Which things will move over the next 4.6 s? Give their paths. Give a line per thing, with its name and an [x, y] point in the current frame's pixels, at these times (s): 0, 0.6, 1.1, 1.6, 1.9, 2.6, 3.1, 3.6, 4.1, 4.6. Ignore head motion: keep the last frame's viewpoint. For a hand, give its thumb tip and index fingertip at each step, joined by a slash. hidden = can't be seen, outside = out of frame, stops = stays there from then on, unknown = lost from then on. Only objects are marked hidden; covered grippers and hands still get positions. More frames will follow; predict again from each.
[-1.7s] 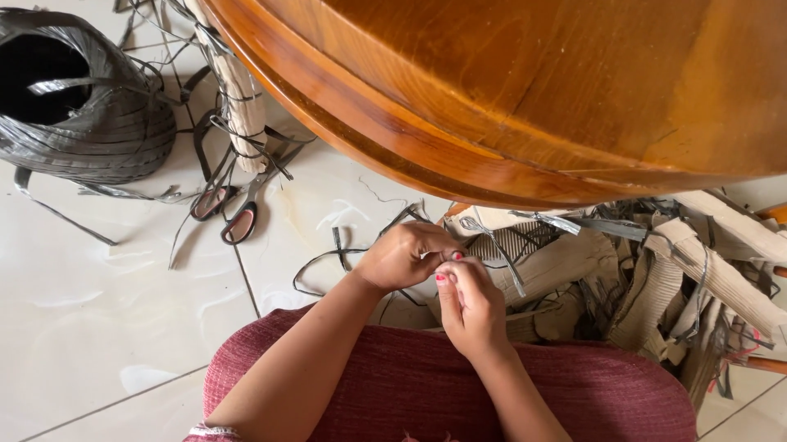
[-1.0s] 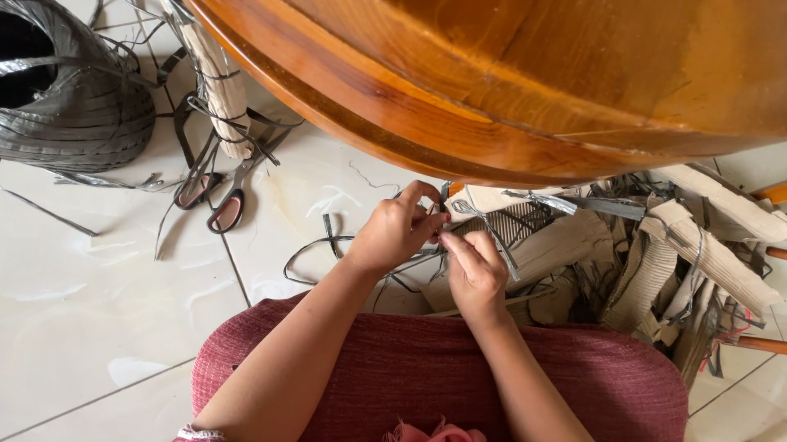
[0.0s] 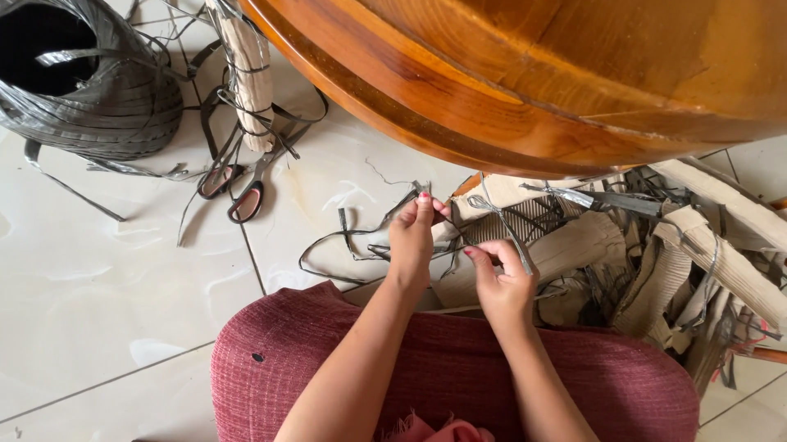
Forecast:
short grey plastic raffia strip: [453, 227] [456, 222] [461, 230] [460, 244] [456, 245] [456, 233] [453, 231] [457, 230] stops
left hand: [424, 194]/[446, 208] [416, 177]/[434, 196] [457, 234]/[443, 220] [456, 231]/[454, 230] [456, 237]/[453, 228] [454, 243]/[453, 228] [448, 230]/[441, 229] [451, 233]/[445, 233] [449, 235]/[442, 232] [449, 238]/[458, 230]
right hand: [463, 246]/[471, 250] [478, 247]/[485, 259] [462, 251]/[470, 258] [459, 257]/[469, 268] [437, 268]/[442, 272] [462, 240]/[462, 232] [454, 242]/[458, 235] [456, 239]/[462, 235] [459, 238]/[467, 235] [460, 238]/[461, 232]

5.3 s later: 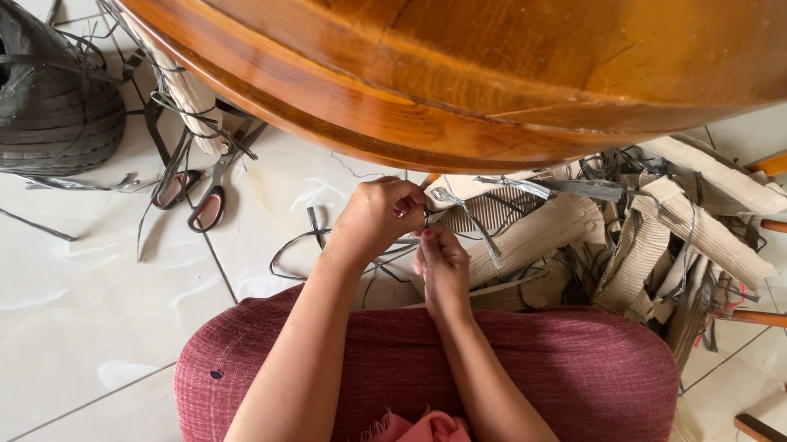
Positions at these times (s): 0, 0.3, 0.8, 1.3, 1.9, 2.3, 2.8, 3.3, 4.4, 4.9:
short grey plastic raffia strip: [427, 216] [427, 221] [432, 227] [440, 235] stops
short grey plastic raffia strip: hidden hidden hidden hidden [435, 288] [455, 288] [450, 285] [440, 292] [413, 200] [423, 203]
left hand: [427, 211]/[420, 203] [422, 204]/[416, 198] [401, 201]/[406, 199] [445, 372]/[429, 347] [424, 321]/[416, 293] [412, 298]/[419, 301] [379, 297]/[394, 299] [387, 274]/[387, 295] [384, 211]/[378, 169] [411, 208]/[418, 202]
right hand: [428, 230]/[415, 234] [433, 240]/[419, 247] [422, 262]/[425, 273] [393, 290]/[394, 289] [434, 293]/[430, 308] [493, 286]/[491, 308] [520, 278]/[524, 311] [492, 312]/[490, 319] [490, 211]/[487, 206] [467, 208]/[463, 214]

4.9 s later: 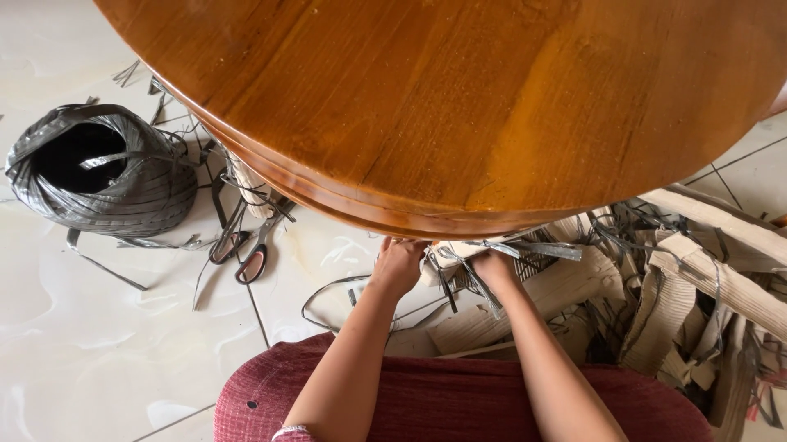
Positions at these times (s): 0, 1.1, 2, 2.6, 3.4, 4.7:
short grey plastic raffia strip: [430, 249] [429, 257] [434, 246] [422, 261] [429, 265] [433, 262]
left hand: [420, 254]/[427, 249] [426, 273]/[419, 255] [414, 295]/[425, 286] [406, 280]/[419, 289] [428, 257]/[436, 263] [429, 261]/[432, 256]
right hand: [471, 253]/[467, 258] [432, 276]/[441, 258] [441, 262]/[437, 260] [432, 285]/[428, 277] [424, 292]/[418, 278] [437, 267]/[437, 269]

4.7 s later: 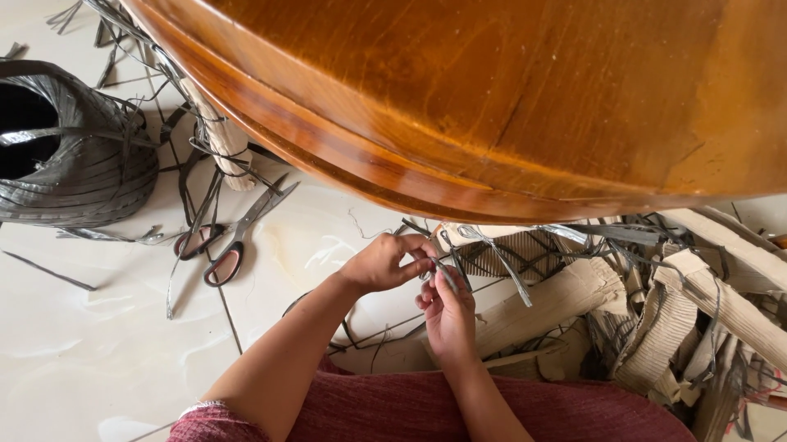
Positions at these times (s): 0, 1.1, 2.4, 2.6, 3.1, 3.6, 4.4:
short grey plastic raffia strip: [437, 264] [441, 276] [432, 277] [426, 278] [429, 275] [430, 278] [422, 284]
left hand: [432, 264]/[436, 258] [427, 273]/[431, 270] [419, 245]/[420, 240] [412, 253]/[408, 230] [411, 254]/[395, 253] [420, 264]/[421, 251] [432, 270]/[433, 269]
right hand: [440, 269]/[440, 272] [441, 289]/[454, 290] [456, 275]/[464, 259] [469, 264]/[477, 249] [470, 257]/[469, 253] [424, 296]/[422, 299] [411, 304]/[411, 302]

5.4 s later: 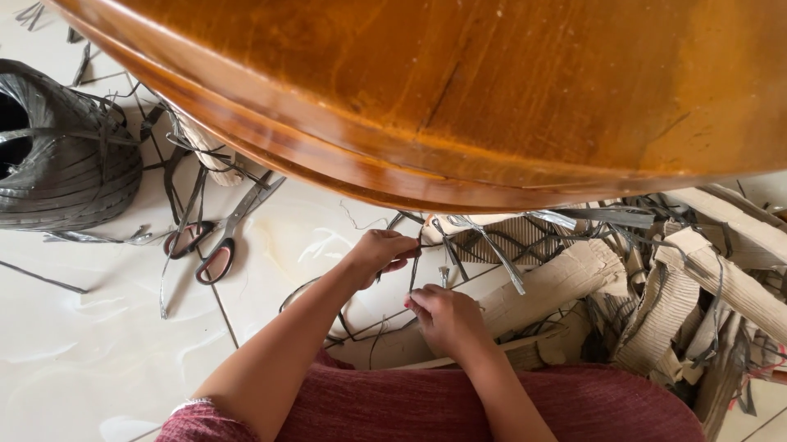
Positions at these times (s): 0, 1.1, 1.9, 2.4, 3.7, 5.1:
short grey plastic raffia strip: [414, 264] [422, 248] [422, 248] [419, 255] [437, 249] [431, 259]
left hand: [416, 243]/[412, 250] [416, 258]/[403, 261] [422, 255]/[408, 256] [417, 243]/[408, 248] [426, 243]/[422, 243] [434, 255]/[430, 248]
right hand: [410, 305]/[414, 312] [429, 258]/[425, 250] [428, 258]/[427, 252] [415, 291]/[410, 291] [451, 277]/[450, 279] [437, 264]/[436, 264]

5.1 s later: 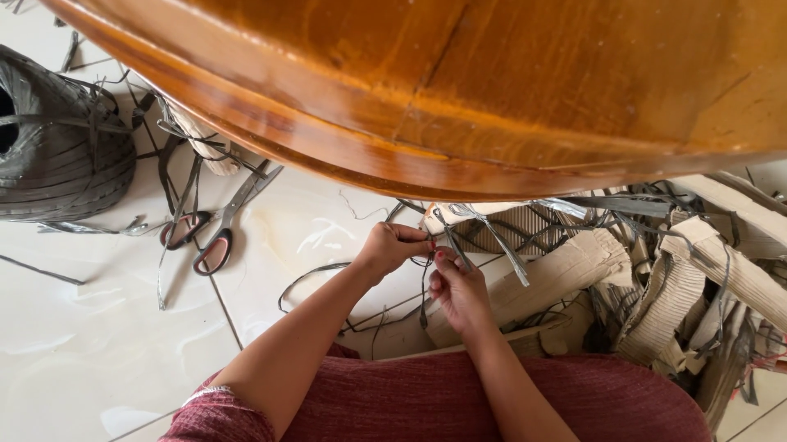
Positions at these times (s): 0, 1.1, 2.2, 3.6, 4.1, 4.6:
left hand: [434, 246]/[431, 238] [429, 246]/[424, 240] [418, 248]/[419, 246] [416, 219]/[417, 223] [407, 228]/[404, 218] [377, 248]/[384, 239]
right hand: [438, 255]/[437, 255] [432, 255]/[434, 254] [434, 254]/[451, 240] [459, 275]/[446, 279] [435, 304]/[440, 301] [424, 311]/[428, 313]

